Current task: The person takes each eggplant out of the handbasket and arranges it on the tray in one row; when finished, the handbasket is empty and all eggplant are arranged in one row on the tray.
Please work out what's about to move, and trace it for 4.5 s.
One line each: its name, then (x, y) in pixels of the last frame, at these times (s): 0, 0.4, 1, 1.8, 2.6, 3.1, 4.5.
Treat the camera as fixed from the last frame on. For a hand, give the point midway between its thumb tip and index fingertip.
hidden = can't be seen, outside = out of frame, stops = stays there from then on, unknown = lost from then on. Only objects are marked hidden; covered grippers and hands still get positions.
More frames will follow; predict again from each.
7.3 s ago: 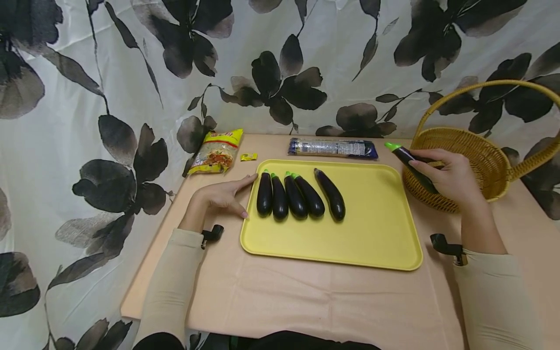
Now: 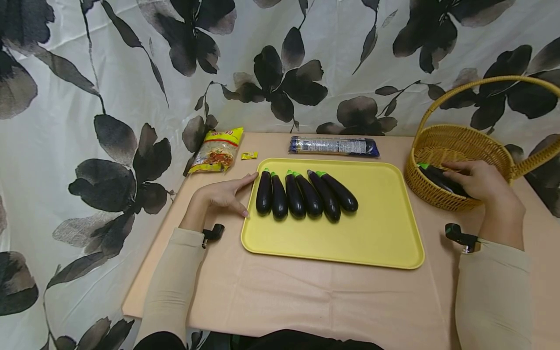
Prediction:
dark eggplant with green stem: (449, 180) (449, 180) (447, 179) (449, 166) (443, 154) (419, 159) (376, 177)
right hand: (447, 165) (448, 169) (448, 173) (449, 154) (448, 145) (421, 150) (370, 168)

